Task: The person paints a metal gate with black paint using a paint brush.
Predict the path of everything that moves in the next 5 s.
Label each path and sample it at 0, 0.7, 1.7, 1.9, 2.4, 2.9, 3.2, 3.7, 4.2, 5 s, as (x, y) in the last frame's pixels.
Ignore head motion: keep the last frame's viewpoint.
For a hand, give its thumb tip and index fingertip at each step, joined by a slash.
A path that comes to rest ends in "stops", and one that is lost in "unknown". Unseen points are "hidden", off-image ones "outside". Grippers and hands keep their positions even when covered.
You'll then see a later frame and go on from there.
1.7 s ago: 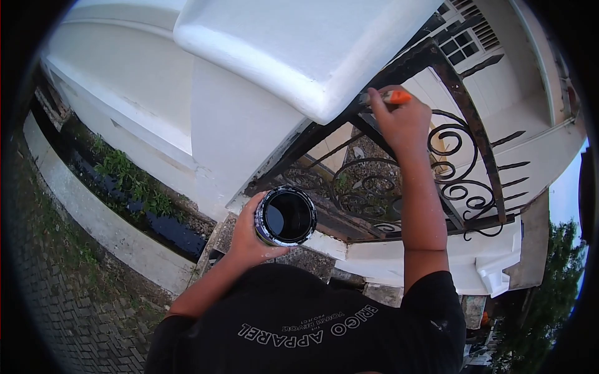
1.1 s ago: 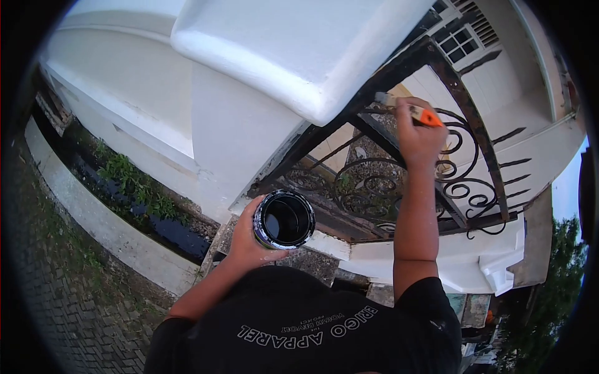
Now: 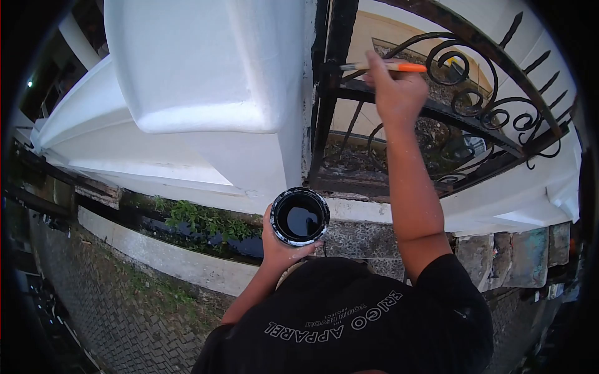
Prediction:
open can of black paint: (299, 217) (286, 219) (285, 223) (286, 223) (286, 222) (306, 208) (319, 200) (318, 195) (312, 191) (292, 200)
paint brush with orange-tipped handle: (374, 66) (366, 109) (362, 124) (355, 135) (351, 126) (385, 143) (366, 178) (363, 165) (382, 160) (373, 83)
left hand: (319, 245)/(279, 202) (308, 247)/(269, 204) (310, 252)/(279, 211) (311, 251)/(279, 208) (311, 251)/(279, 209) (325, 236)/(286, 192) (331, 226)/(292, 184) (329, 221)/(287, 183) (328, 216)/(286, 180) (318, 221)/(272, 190)
right hand: (372, 56)/(375, 67) (372, 107)/(372, 111) (355, 122)/(368, 121) (348, 134)/(359, 131) (344, 126)/(358, 124) (386, 145)/(391, 141) (357, 176)/(363, 170) (356, 163)/(363, 159) (394, 149)/(393, 150) (369, 82)/(370, 80)

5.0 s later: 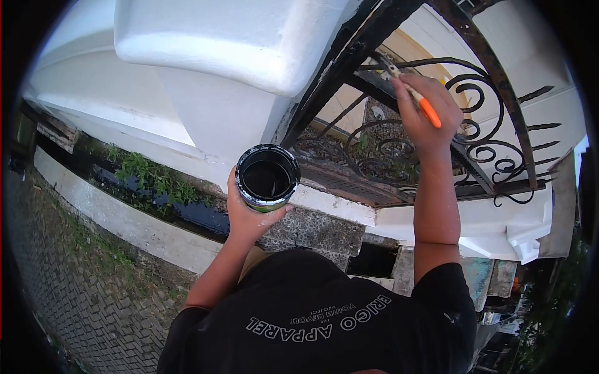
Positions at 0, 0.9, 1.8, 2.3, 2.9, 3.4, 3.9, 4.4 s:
open can of black paint: (267, 178) (266, 181) (277, 187) (280, 190) stops
paint brush with orange-tipped handle: (403, 82) (380, 89) (414, 50) (397, 56) (399, 45) (425, 48) (397, 81) (415, 68)
left hand: (290, 207)/(246, 161) (288, 211)/(242, 165) (295, 219)/(252, 169) (295, 222)/(255, 171) (293, 223)/(252, 172) (295, 227)/(253, 176) unknown
right hand: (398, 80)/(402, 78) (387, 84)/(391, 76) (401, 49)/(407, 43) (384, 54)/(388, 50) (381, 51)/(387, 48) (414, 45)/(418, 40) (387, 77)/(390, 69) (400, 65)/(400, 58)

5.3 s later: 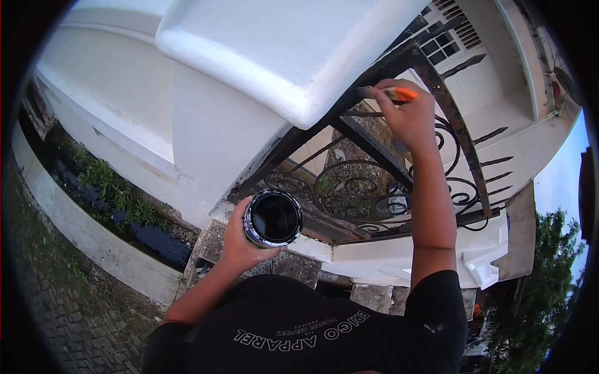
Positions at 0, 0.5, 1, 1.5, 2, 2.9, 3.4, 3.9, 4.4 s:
open can of black paint: (272, 219) (271, 219) (273, 219) (302, 214) (314, 218) (297, 193) (277, 192) (276, 196) (282, 203)
paint brush with orange-tipped handle: (386, 93) (379, 88) (371, 124) (409, 160) (358, 207) (407, 136) (369, 126) (356, 124) (355, 131)
left hand: (282, 248)/(250, 199) (280, 249)/(248, 199) (281, 248)/(252, 197) (306, 245)/(274, 191) (317, 242)/(288, 198) (309, 223)/(272, 173) (290, 223)/(253, 173) (287, 226)/(250, 176) (291, 232)/(258, 181)
right hand: (378, 91)/(380, 88) (364, 87)/(371, 85) (372, 124)/(370, 122) (421, 149)/(419, 144) (348, 209)/(352, 206) (421, 140)/(417, 139) (373, 130)/(371, 124) (364, 124)/(358, 118) (363, 136)/(355, 128)

